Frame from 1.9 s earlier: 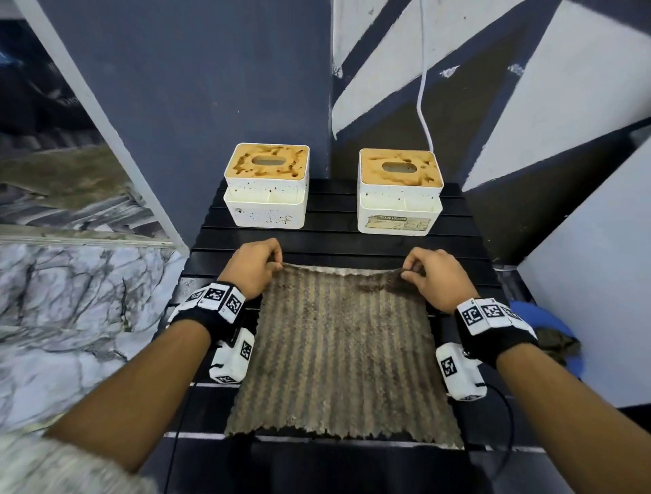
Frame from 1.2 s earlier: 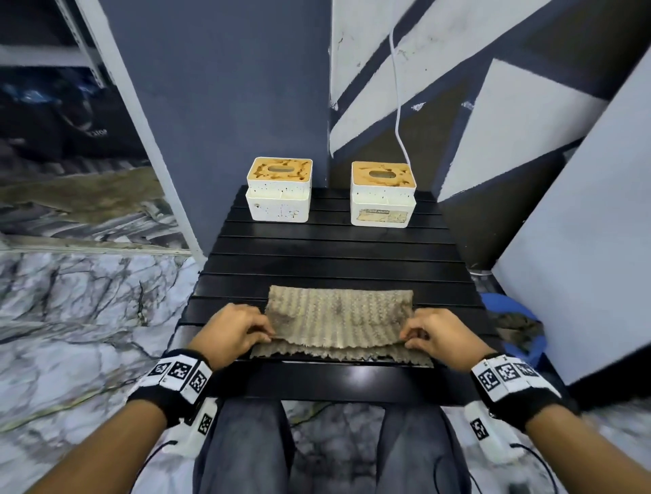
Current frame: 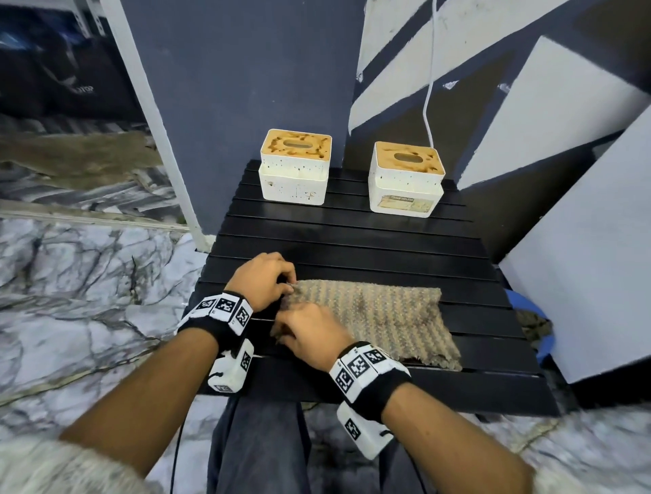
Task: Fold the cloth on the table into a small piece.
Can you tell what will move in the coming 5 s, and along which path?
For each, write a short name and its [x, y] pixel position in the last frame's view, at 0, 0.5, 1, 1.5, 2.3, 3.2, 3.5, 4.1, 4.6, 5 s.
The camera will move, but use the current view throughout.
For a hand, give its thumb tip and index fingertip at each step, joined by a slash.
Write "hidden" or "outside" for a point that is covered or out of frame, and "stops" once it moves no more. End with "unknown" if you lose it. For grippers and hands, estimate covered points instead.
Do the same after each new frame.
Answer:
brown striped cloth: [374, 321] [402, 316] [410, 326] [411, 324] [407, 323] [409, 345] [431, 339] [426, 339] [418, 332] [440, 343]
left hand: [293, 288]/[294, 284] [334, 262]/[343, 257] [404, 290]/[420, 279] [381, 278]/[393, 267] [371, 284]/[369, 281] [367, 345]/[387, 340] [364, 326]/[380, 317] [362, 323]/[383, 321] [378, 318]/[409, 305] [443, 326]/[446, 317]
right hand: [282, 337]/[275, 331] [353, 322]/[345, 309] [450, 351]/[452, 348] [451, 322]/[459, 320] [429, 292]/[431, 288] [434, 366]/[433, 354] [358, 355]/[378, 327] [363, 351]/[380, 318] [418, 330]/[430, 332] [461, 343]/[465, 350]

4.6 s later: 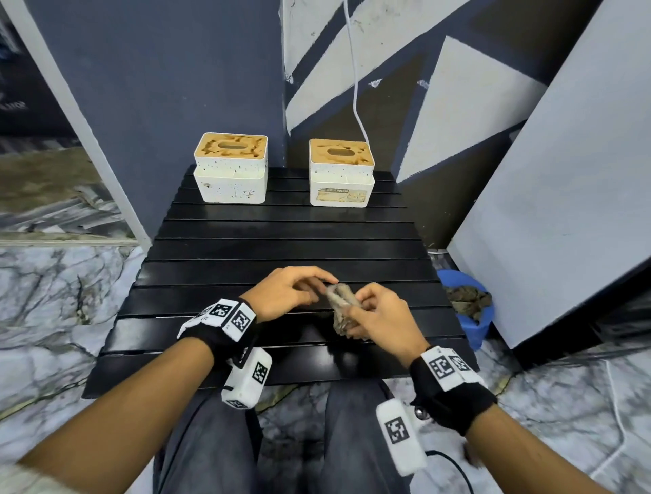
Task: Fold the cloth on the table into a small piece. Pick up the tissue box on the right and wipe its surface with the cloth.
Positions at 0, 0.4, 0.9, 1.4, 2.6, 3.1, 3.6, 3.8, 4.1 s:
brown striped cloth: [345, 309] [370, 318] [369, 318] [368, 318] [368, 318] [368, 318] [351, 317] stops
white tissue box with wooden lid: [341, 173] [341, 173] [341, 173] [341, 173] [325, 197] [304, 240] [299, 261] stops
left hand: [309, 300]/[336, 284] [371, 302]/[375, 293] [369, 293]/[370, 283] [310, 221]/[306, 195] [301, 213]/[294, 190] [275, 264]/[267, 240] [266, 286]/[259, 264] stops
right hand: [342, 306]/[354, 306] [387, 314]/[391, 320] [379, 297]/[384, 279] [365, 222]/[375, 203] [348, 218]/[359, 187] [335, 264]/[343, 235] [332, 330]/[341, 289] [348, 329]/[349, 290] [354, 326]/[345, 290]

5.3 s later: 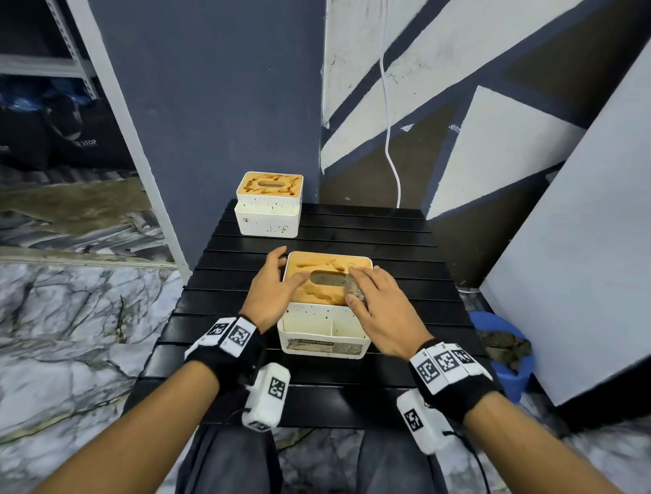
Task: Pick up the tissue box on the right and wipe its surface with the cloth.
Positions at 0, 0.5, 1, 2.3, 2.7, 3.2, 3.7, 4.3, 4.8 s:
brown striped cloth: [355, 287] [351, 265] [353, 280] [352, 274] [354, 268] [334, 290] [332, 295] [336, 290] [331, 250]
white tissue box with wooden lid: [325, 305] [327, 305] [328, 304] [328, 304] [321, 300] [306, 302] [316, 297] [318, 296] [324, 295]
left hand: [307, 270]/[286, 245] [313, 272]/[294, 247] [311, 273]/[293, 252] [312, 272]/[291, 250] [312, 262]/[282, 237] [305, 280]/[256, 267] [316, 273]/[286, 247] stops
right hand: [348, 293]/[352, 265] [347, 270]/[352, 247] [348, 285]/[351, 265] [350, 280]/[352, 255] [349, 274]/[353, 247] [329, 296]/[334, 271] [328, 300]/[328, 270] [334, 296]/[333, 268] [329, 256]/[330, 235]

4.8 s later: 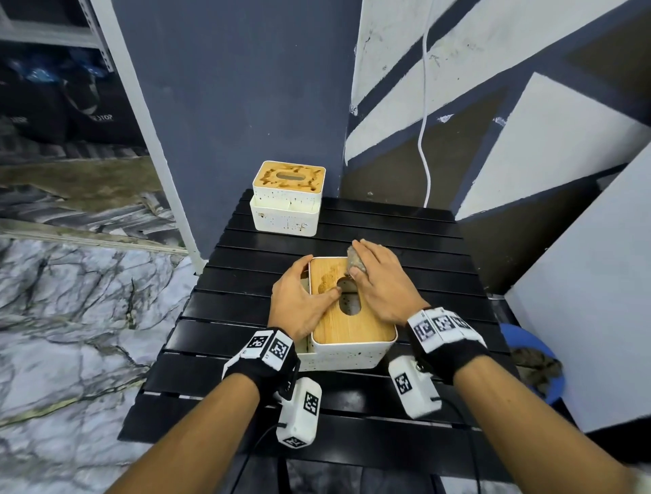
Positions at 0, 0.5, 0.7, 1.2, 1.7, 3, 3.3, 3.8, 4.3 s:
brown striped cloth: [355, 259] [360, 276] [357, 258] [365, 303] [366, 269] [365, 293] [370, 329] [370, 306] [367, 292]
white tissue box with wooden lid: [346, 312] [344, 313] [347, 313] [344, 316] [341, 316] [338, 334] [336, 330] [338, 332] [339, 334]
left hand: [340, 287]/[310, 254] [340, 288]/[314, 255] [341, 287]/[313, 254] [341, 289]/[316, 256] [341, 286]/[311, 246] [322, 308]/[306, 278] [322, 305]/[302, 275] [323, 305]/[306, 276] [325, 309]/[308, 278]
right hand: [353, 267]/[356, 242] [358, 284]/[361, 254] [355, 267]/[359, 241] [363, 312]/[365, 279] [358, 275]/[366, 250] [360, 302]/[364, 271] [364, 338]/[364, 303] [364, 317]/[367, 282] [363, 299]/[368, 267]

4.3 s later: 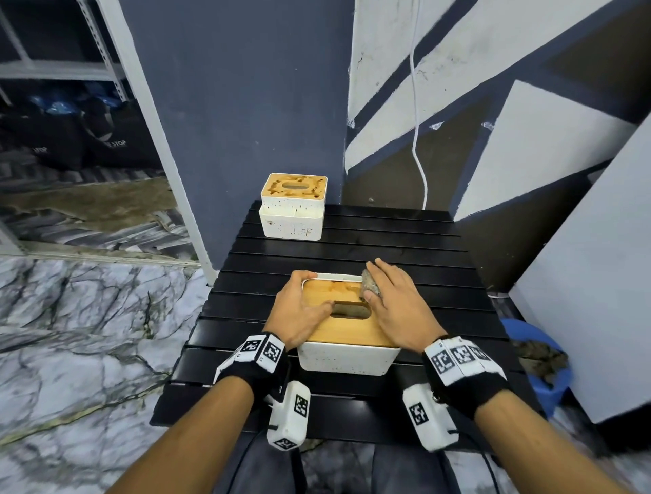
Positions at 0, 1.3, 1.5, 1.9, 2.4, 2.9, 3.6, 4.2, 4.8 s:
brown striped cloth: [369, 283] [375, 305] [367, 323] [369, 316] [371, 329] [359, 292] [360, 297] [355, 285] [357, 286]
left hand: [332, 300]/[315, 274] [333, 301]/[282, 277] [331, 289]/[293, 266] [337, 293]/[318, 264] stops
right hand: [366, 289]/[370, 261] [368, 312]/[384, 279] [362, 329]/[362, 294] [371, 325]/[371, 289] [376, 340]/[368, 305] [367, 301]/[361, 274] [361, 308]/[355, 282] [355, 293]/[355, 266] [355, 293]/[354, 266]

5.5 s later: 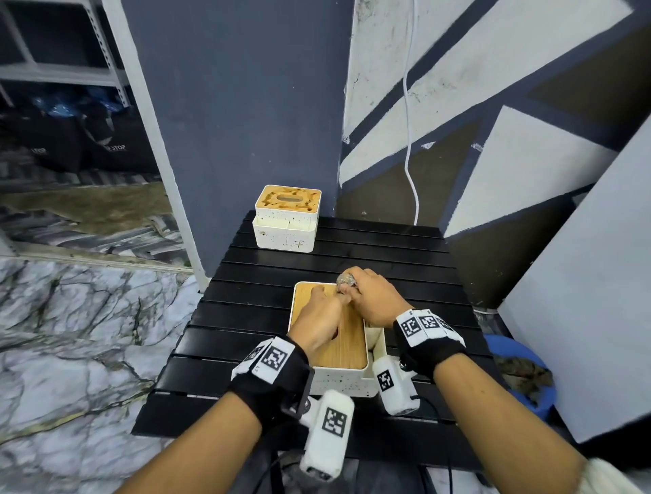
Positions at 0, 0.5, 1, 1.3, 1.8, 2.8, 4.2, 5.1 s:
brown striped cloth: [347, 281] [385, 273] [373, 295] [354, 310] [351, 312] [348, 299] [347, 273] [344, 291]
white tissue box with wooden lid: [338, 336] [325, 324] stops
left hand: [349, 293]/[327, 285] [329, 274]/[305, 257] [307, 265]/[291, 246] [301, 268]/[298, 249] [302, 266]/[300, 248] [300, 267]/[300, 249] [304, 267]/[304, 250] [308, 266]/[314, 250]
right hand: [341, 285]/[344, 279] [379, 257]/[372, 256] [366, 296]/[364, 277] [353, 316]/[353, 285] [351, 321]/[353, 288] [347, 307]/[349, 277] [347, 278]/[349, 257] [342, 300]/[345, 269]

